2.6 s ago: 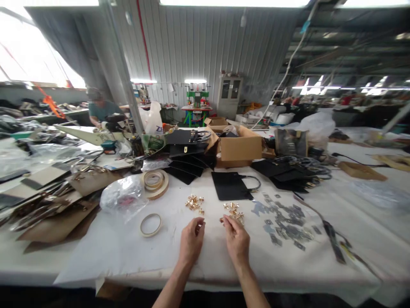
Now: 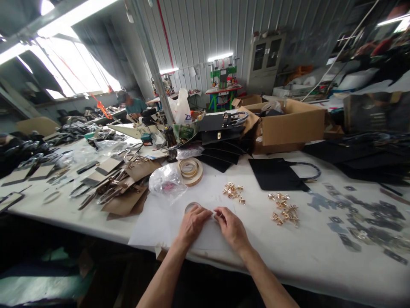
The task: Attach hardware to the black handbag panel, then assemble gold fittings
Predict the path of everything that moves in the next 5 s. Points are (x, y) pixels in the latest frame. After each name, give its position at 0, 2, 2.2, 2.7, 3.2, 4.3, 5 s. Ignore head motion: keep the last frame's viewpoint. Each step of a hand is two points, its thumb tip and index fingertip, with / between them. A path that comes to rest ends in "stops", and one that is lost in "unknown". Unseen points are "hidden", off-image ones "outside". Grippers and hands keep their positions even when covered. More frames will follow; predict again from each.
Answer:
left hand: (209, 217)/(215, 214) (207, 219)/(208, 223) (211, 220)/(215, 217) (206, 209)/(207, 197) (252, 204)/(251, 200) (263, 222)/(261, 218) unknown
right hand: (218, 216)/(214, 212) (208, 223)/(209, 227) (219, 221)/(218, 223) (281, 228)/(278, 229) (270, 231)/(269, 234) (264, 219)/(262, 221) unknown

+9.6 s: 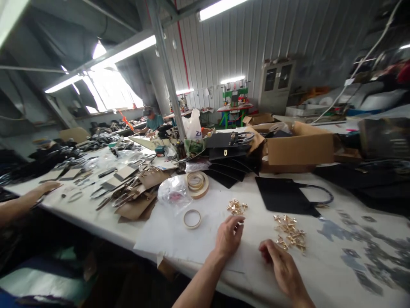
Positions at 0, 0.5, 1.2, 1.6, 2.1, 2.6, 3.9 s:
left hand: (240, 228)/(245, 220) (204, 226)/(207, 220) (206, 229)/(211, 222) (210, 230)/(214, 227) (210, 229)/(213, 230) (208, 225)/(209, 228) (248, 210)/(250, 210)
right hand: (264, 242)/(259, 253) (237, 231)/(236, 230) (214, 226)/(211, 225) (215, 228)/(212, 228) (214, 228)/(213, 229) (213, 234)/(208, 236) (257, 250)/(256, 250)

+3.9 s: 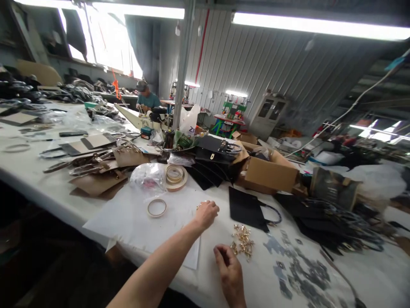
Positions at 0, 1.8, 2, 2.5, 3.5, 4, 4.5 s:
left hand: (218, 214)/(219, 214) (222, 233)/(223, 227) (222, 234)/(222, 226) (221, 235)/(221, 227) (220, 234)/(222, 231) (221, 238)/(220, 232) (221, 236)/(221, 236)
right hand: (216, 250)/(215, 250) (224, 237)/(224, 234) (224, 237)/(224, 234) (223, 237)/(224, 234) (228, 237)/(225, 231) (224, 237)/(221, 231) (223, 238)/(220, 236)

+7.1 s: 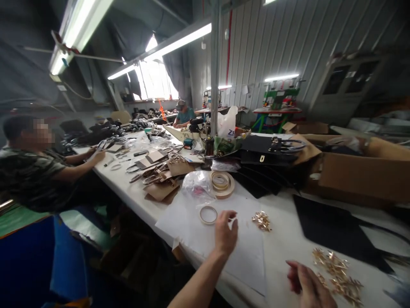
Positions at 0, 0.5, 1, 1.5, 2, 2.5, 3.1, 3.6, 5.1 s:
thin tape roll: (208, 215) (213, 216) (214, 217) (215, 219) (214, 219) (214, 217) (215, 218) stops
left hand: (235, 222)/(237, 215) (220, 225)/(225, 221) (220, 226)/(227, 220) (226, 231)/(231, 230) (228, 230)/(230, 231) (224, 226)/(227, 230) (229, 229)/(234, 220) (267, 234)/(274, 226) (287, 244)/(286, 241)
right hand: (301, 267)/(289, 264) (232, 228)/(232, 215) (231, 230)/(227, 228) (232, 231)/(229, 224) (233, 231)/(228, 230) (230, 234)/(226, 236) (290, 257)/(287, 257) (298, 259)/(293, 258) (295, 258)/(292, 253)

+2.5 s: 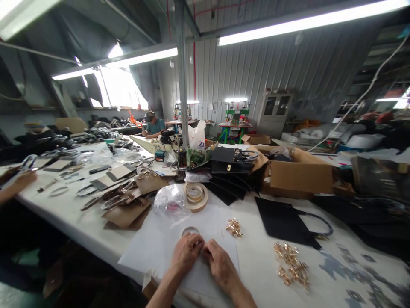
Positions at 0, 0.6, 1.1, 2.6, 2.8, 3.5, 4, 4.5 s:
left hand: (201, 244)/(204, 247) (206, 246)/(210, 235) (239, 242)/(245, 232) (256, 248)/(255, 245) (256, 249)/(255, 245) (260, 252)/(258, 249) (260, 249)/(259, 258) (262, 253)/(259, 261)
right hand: (208, 252)/(203, 255) (260, 261)/(257, 261) (266, 260)/(262, 261) (263, 260)/(261, 256) (264, 261)/(260, 255) (263, 261)/(261, 255) (268, 262)/(263, 256) (266, 259)/(262, 256)

